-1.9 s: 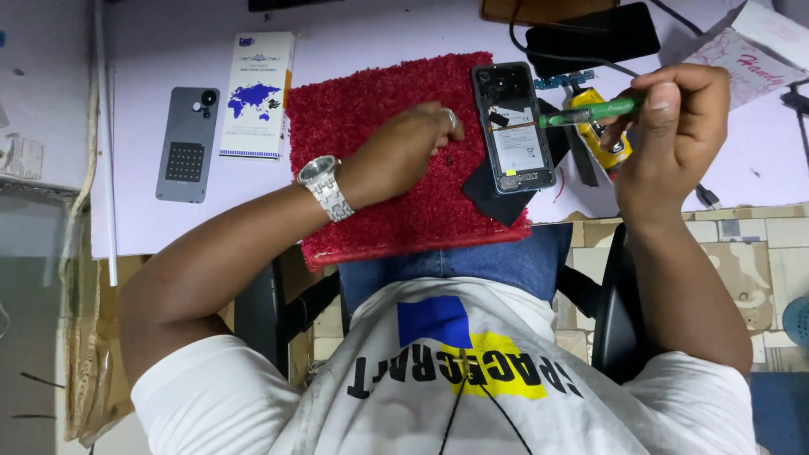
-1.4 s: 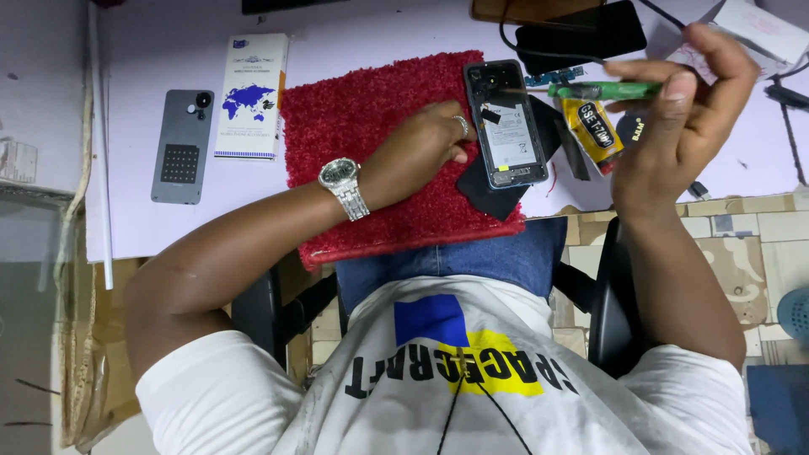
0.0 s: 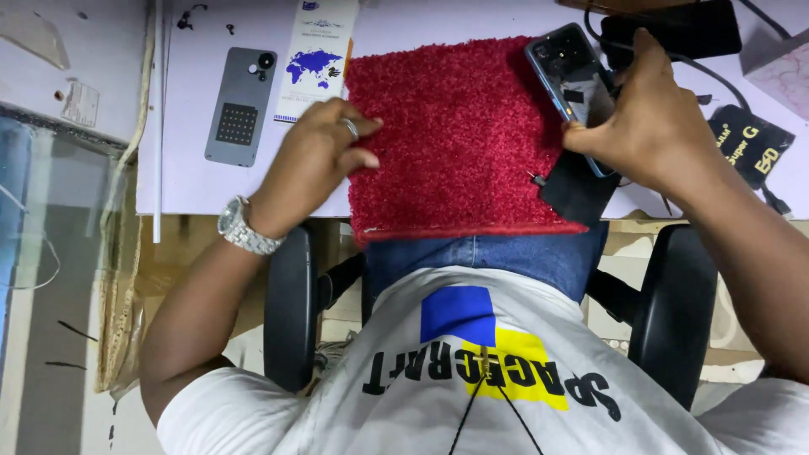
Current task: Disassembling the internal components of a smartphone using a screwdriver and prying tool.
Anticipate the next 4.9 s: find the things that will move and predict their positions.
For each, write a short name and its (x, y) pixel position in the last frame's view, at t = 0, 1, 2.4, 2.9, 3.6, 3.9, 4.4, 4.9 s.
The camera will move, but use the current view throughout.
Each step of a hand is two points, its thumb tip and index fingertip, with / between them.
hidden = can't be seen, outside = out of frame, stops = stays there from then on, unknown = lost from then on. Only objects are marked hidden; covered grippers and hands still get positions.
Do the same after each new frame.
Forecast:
opened smartphone with exposed battery: (575, 91) (421, 190) (434, 181) stops
green screwdriver: hidden hidden (570, 139) (554, 151) (515, 192) (522, 191) stops
left hand: (382, 162)/(380, 124) (411, 228)/(401, 196) (482, 245)/(478, 212) (473, 228)/(475, 213) stops
right hand: (564, 133)/(637, 33) (531, 100)/(510, 79) (565, 125)/(581, 111) (555, 137)/(562, 129) (524, 201)/(495, 177) (530, 197)/(509, 172) (514, 190)/(517, 175) (499, 210)/(532, 189)

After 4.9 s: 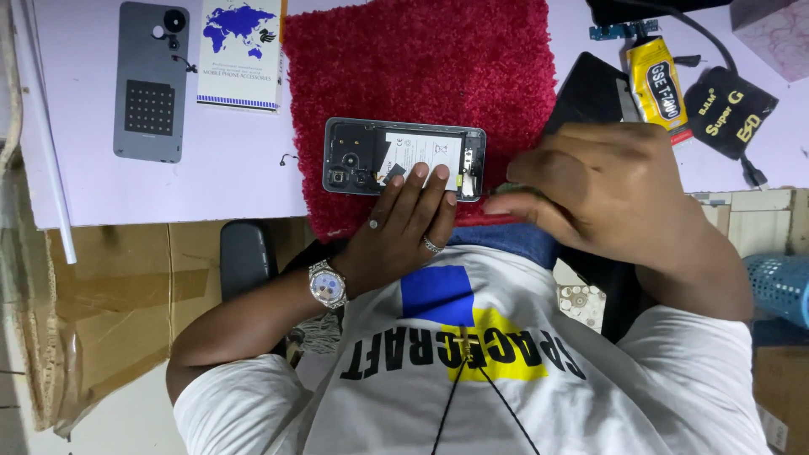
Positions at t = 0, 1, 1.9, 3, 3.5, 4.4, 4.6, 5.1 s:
green screwdriver: (508, 190) (522, 189) (531, 176) (519, 181) (503, 191) (495, 185) (509, 186) (508, 195)
right hand: (483, 211)/(518, 183) (525, 197)/(506, 165) (516, 173)/(520, 163) (497, 185)/(509, 179) (489, 230)/(518, 179) (497, 199)/(491, 186) (481, 202)/(518, 168) (512, 205)/(501, 176)

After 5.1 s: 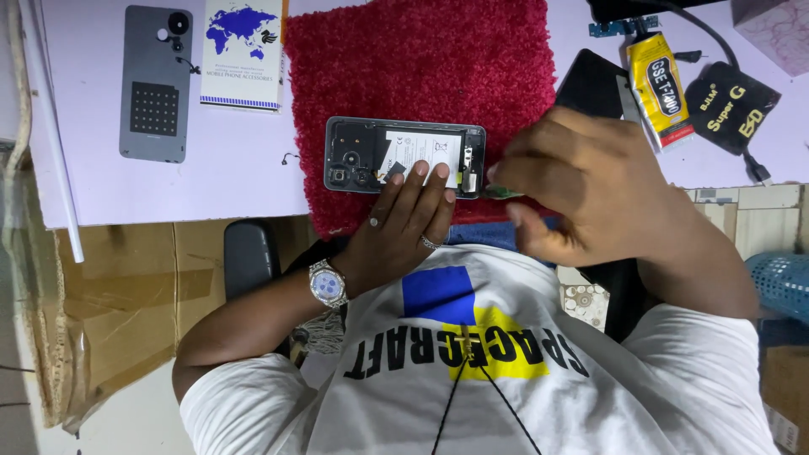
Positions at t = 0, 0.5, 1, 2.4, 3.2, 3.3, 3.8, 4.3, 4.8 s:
green screwdriver: (504, 192) (500, 191) (511, 184) (531, 180) (557, 98) (550, 118) (528, 145) (528, 147) (499, 157)
left hand: (444, 214)/(452, 195) (445, 212)/(451, 195) (445, 211)/(452, 195) (451, 221)/(451, 195) (440, 102)/(430, 115) (417, 96)/(434, 95) (440, 133)/(437, 107) (441, 135)/(438, 111) (443, 138)/(437, 115)
right hand: (509, 202)/(498, 174) (519, 191)/(496, 181) (505, 176)/(509, 160) (518, 178)/(526, 162) (568, 74)/(578, 70) (548, 102)/(556, 94) (516, 133)/(522, 125) (507, 147)/(524, 129) (496, 168)/(490, 146)

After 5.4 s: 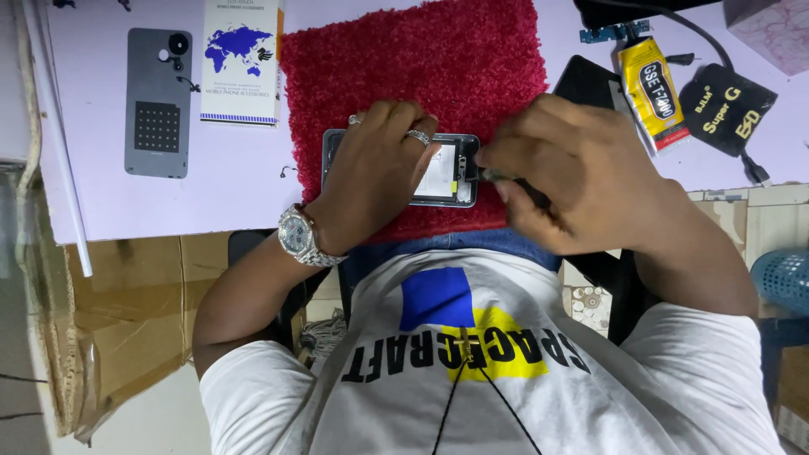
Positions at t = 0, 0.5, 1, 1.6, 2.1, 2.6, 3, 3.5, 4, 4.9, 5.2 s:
green screwdriver: (501, 176) (510, 167) (488, 177) (518, 167) (527, 142) (518, 158) (519, 158) (518, 158) (477, 171) (482, 176) (502, 174)
left hand: (438, 147)/(432, 123) (436, 146)/(432, 122) (436, 146)/(430, 106) (437, 145)/(431, 112) (434, 136)/(427, 140) (418, 134)/(423, 95) (418, 136)/(423, 97) (417, 140)/(422, 97) (403, 127)/(424, 98) stops
right hand: (502, 180)/(480, 159) (505, 170)/(492, 146) (504, 174)/(489, 163) (506, 159)/(506, 148) (531, 136)/(531, 127) (501, 153)/(502, 143) (500, 153)/(501, 145) (500, 151)/(501, 143) (485, 173)/(466, 161) (501, 170)/(466, 152) (515, 171)/(473, 144)

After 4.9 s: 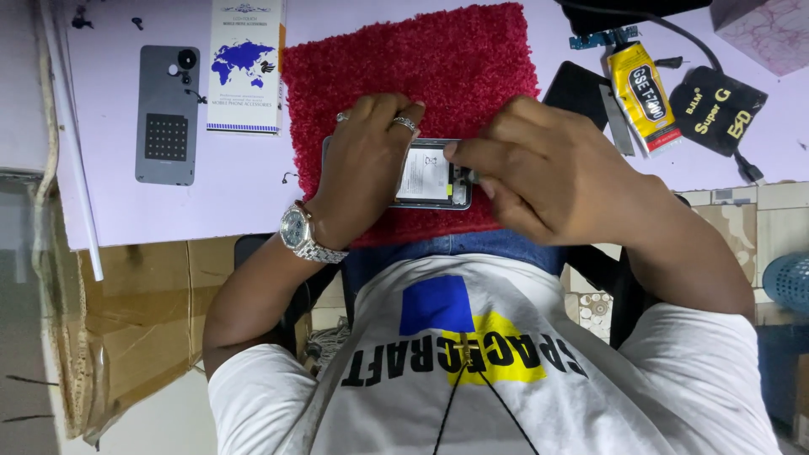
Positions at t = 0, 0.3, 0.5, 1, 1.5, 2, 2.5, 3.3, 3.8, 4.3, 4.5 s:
green screwdriver: (470, 176) (489, 174) (483, 176) (467, 180) (498, 164) (501, 159) (501, 161) (479, 124) (504, 139) stops
left hand: (400, 134)/(419, 106) (398, 136)/(418, 106) (406, 142)/(418, 107) (412, 147)/(417, 107) (405, 145)/(415, 88) (412, 149)/(419, 115) (409, 145)/(418, 117) (430, 142)/(424, 120) (411, 126)/(414, 94) stops
right hand: (488, 170)/(455, 154) (502, 171)/(461, 146) (478, 163)/(464, 149) (472, 178)/(486, 168) (491, 161)/(485, 145) (495, 153)/(496, 141) (494, 155)/(495, 143) (486, 130)/(492, 103) (507, 132)/(503, 118) stops

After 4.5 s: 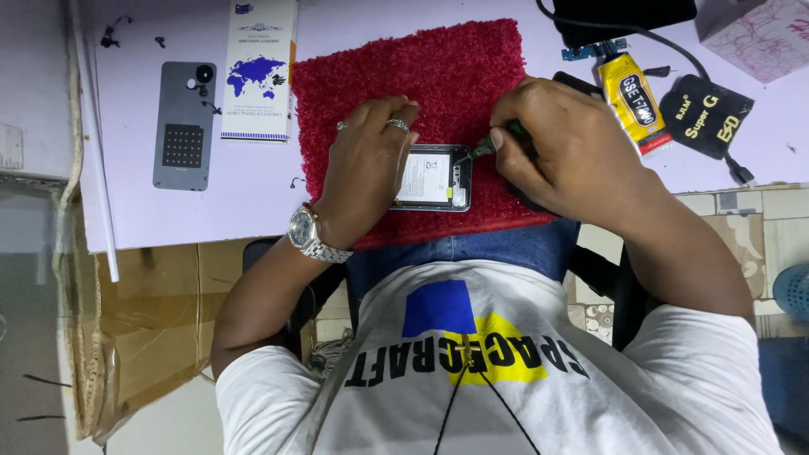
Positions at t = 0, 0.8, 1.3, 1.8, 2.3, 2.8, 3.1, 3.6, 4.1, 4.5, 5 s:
green screwdriver: (501, 139) (493, 139) (471, 150) (464, 158) (478, 156) (490, 140) (498, 134) (495, 135) (506, 112) (504, 110) (492, 119)
left hand: (413, 132)/(415, 105) (454, 223)/(428, 148) (454, 223)/(426, 149) (453, 222)/(427, 149) (454, 225)/(428, 150) (454, 224)/(426, 151) (455, 224)/(427, 150) (454, 223)/(426, 150) (436, 137)/(429, 141) (430, 130)/(426, 124) (437, 172)/(435, 145)
right hand: (497, 133)/(500, 121) (491, 145)/(479, 119) (467, 134)/(469, 123) (463, 157)/(480, 144) (466, 161)/(480, 141) (479, 146)/(479, 119) (482, 146)/(491, 109) (489, 127)/(491, 115) (525, 102)/(532, 78) (504, 95)/(504, 84) (500, 126)/(485, 96)

